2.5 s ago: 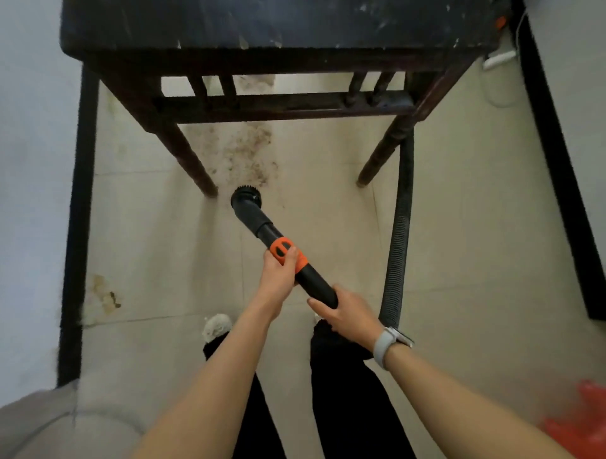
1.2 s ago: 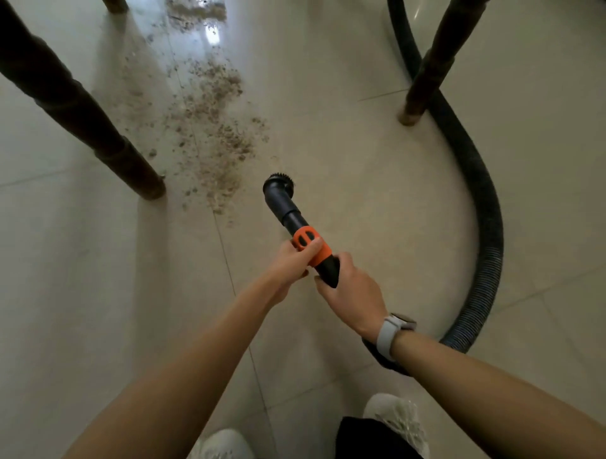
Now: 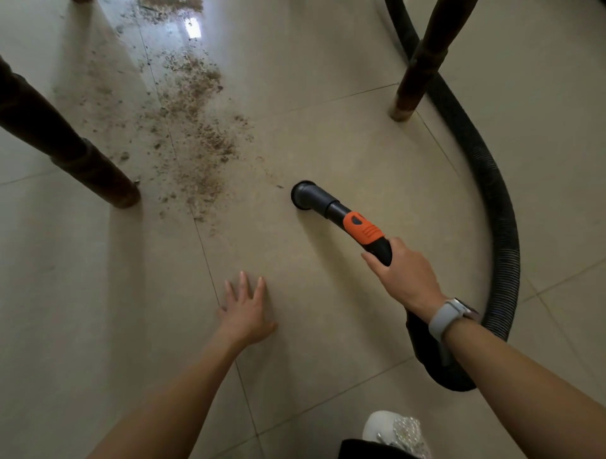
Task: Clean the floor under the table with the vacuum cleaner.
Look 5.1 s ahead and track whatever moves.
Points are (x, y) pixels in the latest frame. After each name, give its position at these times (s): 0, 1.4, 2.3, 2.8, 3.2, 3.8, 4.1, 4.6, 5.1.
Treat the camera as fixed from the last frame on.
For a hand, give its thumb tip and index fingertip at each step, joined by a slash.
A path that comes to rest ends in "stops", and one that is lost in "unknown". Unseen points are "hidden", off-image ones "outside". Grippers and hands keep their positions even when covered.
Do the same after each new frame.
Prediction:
black vacuum hose with orange-trimmed handle and brush nozzle: (375, 244) (307, 238) (374, 225) (365, 211) (339, 232) (352, 259) (360, 300) (320, 281) (302, 260)
left hand: (278, 319)/(261, 273) (256, 210)/(265, 217) (259, 278)/(231, 252) (246, 321)/(205, 275) (246, 321)/(205, 275) (237, 326)/(213, 291) (237, 331)/(212, 296) (211, 355)/(176, 313) (222, 339)/(179, 300)
right hand: (363, 250)/(382, 247) (349, 311)/(373, 256) (366, 235)/(383, 240) (355, 220)/(371, 224) (331, 243)/(346, 240) (354, 267)/(348, 227) (362, 308)/(348, 282) (321, 287)/(315, 262) (294, 267)/(302, 242)

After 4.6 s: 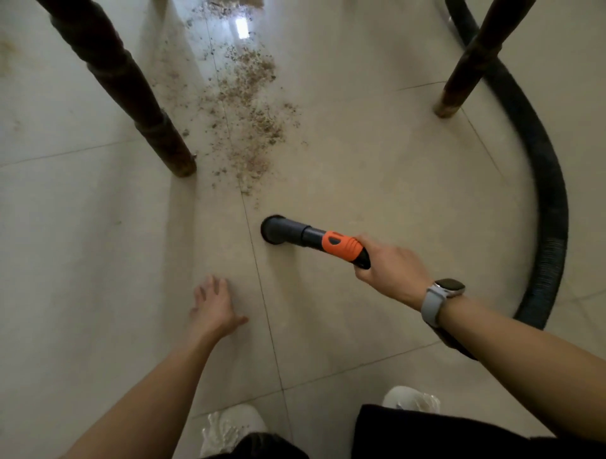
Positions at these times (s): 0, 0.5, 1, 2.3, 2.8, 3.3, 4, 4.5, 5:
black vacuum hose with orange-trimmed handle and brush nozzle: (355, 253) (340, 233) (298, 226) (209, 234) (217, 220) (287, 230) (266, 203) (263, 196) (293, 226)
left hand: (247, 313)/(219, 273) (257, 301)/(222, 262) (257, 303)/(224, 260) (221, 311)/(203, 276) (200, 269)/(197, 268) (276, 205)/(261, 211) (255, 175)/(251, 184) (253, 170)/(235, 178) (281, 201)/(265, 207)
right hand: (356, 258)/(351, 235) (332, 238)/(341, 216) (289, 233)/(301, 214) (216, 251)/(226, 237) (224, 236)/(238, 222) (292, 248)/(301, 234) (266, 225)/(281, 219) (260, 214)/(275, 210) (291, 245)/(307, 242)

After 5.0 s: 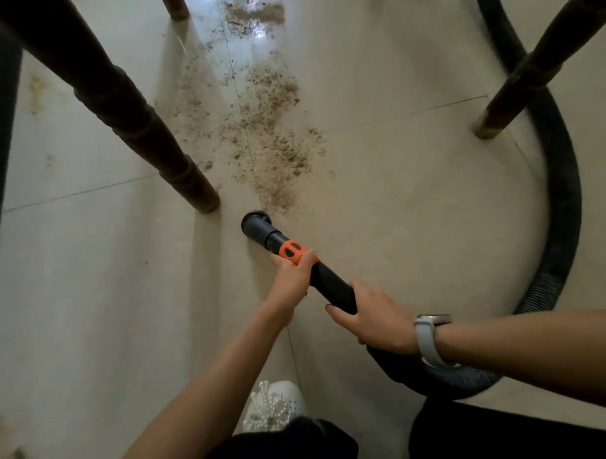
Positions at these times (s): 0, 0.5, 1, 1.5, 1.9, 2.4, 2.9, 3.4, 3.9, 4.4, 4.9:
black vacuum hose with orange-trimmed handle and brush nozzle: (324, 279) (301, 239) (322, 274) (352, 282) (348, 271) (310, 239) (320, 246) (357, 270) (376, 267) (330, 229) (328, 224)
left hand: (311, 251)/(293, 253) (290, 210)/(275, 217) (312, 246)/(303, 246) (342, 251)/(317, 249) (339, 239)/(316, 238) (304, 211)/(289, 212) (312, 216)/(295, 217) (349, 238)/(323, 236) (365, 232)/(339, 232) (322, 197)/(302, 203) (320, 194)/(299, 198)
right hand: (324, 305)/(340, 298) (295, 259)/(314, 256) (319, 297)/(338, 292) (349, 306)/(370, 298) (342, 291)/(358, 285) (304, 258)/(321, 254) (312, 265)/(329, 261) (352, 292)/(367, 287) (368, 284)/(384, 284) (323, 244)/(340, 244) (321, 238)/(339, 239)

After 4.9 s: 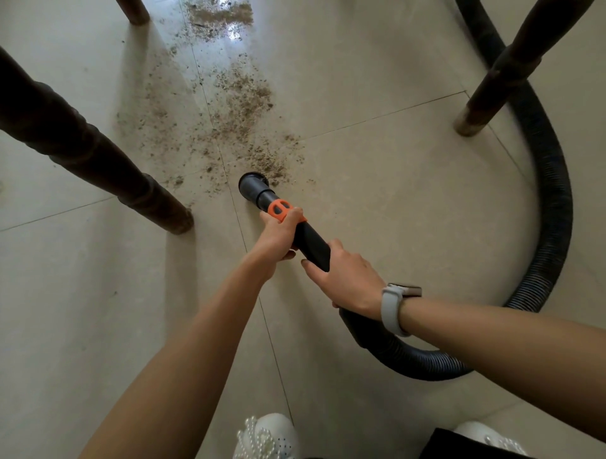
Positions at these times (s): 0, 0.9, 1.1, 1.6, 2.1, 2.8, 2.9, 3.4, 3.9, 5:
black vacuum hose with orange-trimmed handle and brush nozzle: (309, 240) (387, 256) (378, 249) (352, 243) (493, 249) (514, 192) (507, 193) (429, 215) (371, 194) (330, 209)
left hand: (298, 209)/(276, 212) (376, 222)/(351, 226) (368, 217)/(342, 223) (343, 211)/(324, 221) (497, 213)/(472, 226) (424, 197)/(408, 208) (425, 197)/(410, 207) (414, 189)/(405, 197) (358, 170)/(353, 175) (313, 193)/(315, 192)
right hand: (302, 259)/(321, 257) (381, 277)/(395, 277) (374, 270)/(384, 270) (352, 261)/(363, 261) (489, 265)/(502, 274) (501, 207)/(510, 218) (491, 208)/(501, 218) (427, 232)/(438, 239) (365, 208)/(373, 221) (329, 228)/(334, 240)

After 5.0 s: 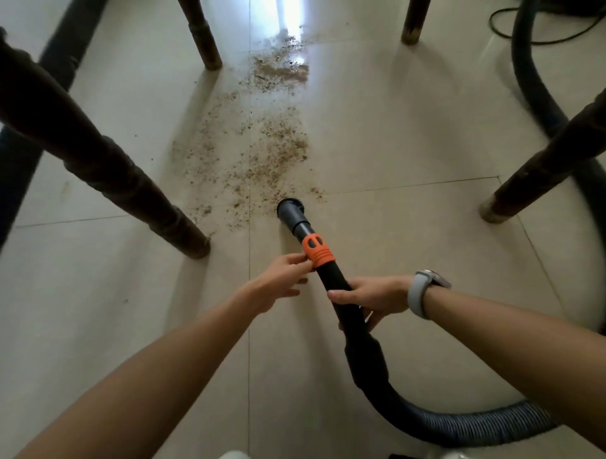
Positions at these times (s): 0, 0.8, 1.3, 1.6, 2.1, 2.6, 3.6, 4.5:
black vacuum hose with orange-trimmed handle and brush nozzle: (330, 274) (324, 290) (355, 268) (366, 268) (375, 251) (377, 271) (351, 261) (347, 236)
left hand: (317, 256)/(320, 254) (318, 286)/(339, 295) (360, 289)/(386, 314) (371, 284)/(386, 306) (380, 265)/(399, 292) (385, 285)/(414, 312) (286, 316)/(257, 271) (262, 320)/(243, 267)
right hand: (325, 293)/(329, 304) (298, 236)/(301, 251) (326, 234)/(328, 236) (333, 241)/(342, 232) (345, 222)/(346, 220) (338, 244)/(339, 236) (330, 263)/(334, 248) (327, 236)/(333, 223)

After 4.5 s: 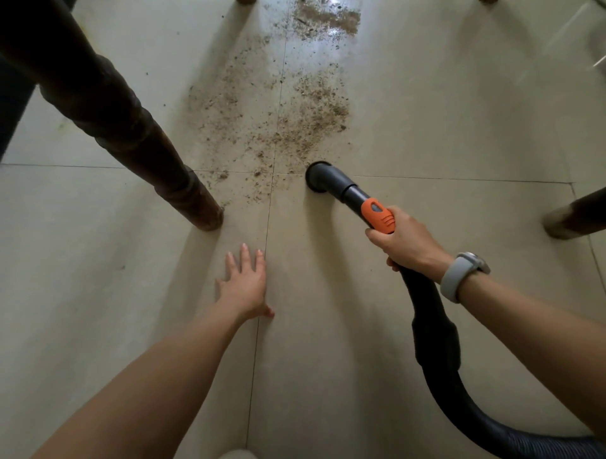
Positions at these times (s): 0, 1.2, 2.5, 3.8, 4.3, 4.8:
black vacuum hose with orange-trimmed handle and brush nozzle: (389, 232) (448, 243) (366, 234) (337, 223) (324, 232) (304, 223)
right hand: (365, 229)/(374, 214) (441, 261)/(453, 245) (360, 256)/(363, 241) (334, 243)/(336, 228) (318, 254)/(318, 239) (299, 242)/(302, 225)

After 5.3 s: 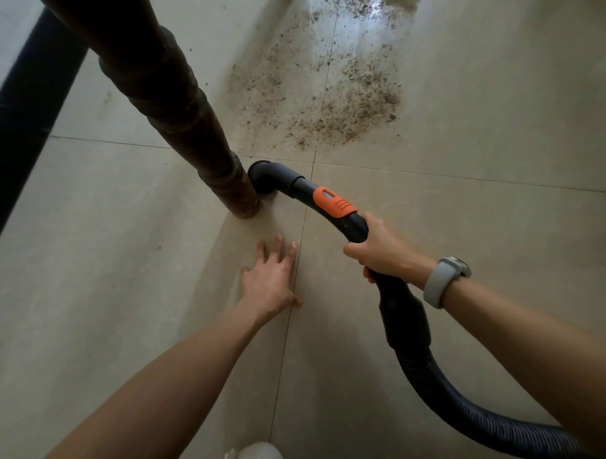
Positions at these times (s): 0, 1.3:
black vacuum hose with orange-trimmed handle and brush nozzle: (350, 223) (321, 198)
right hand: (342, 247)/(345, 229) (328, 210)/(329, 193)

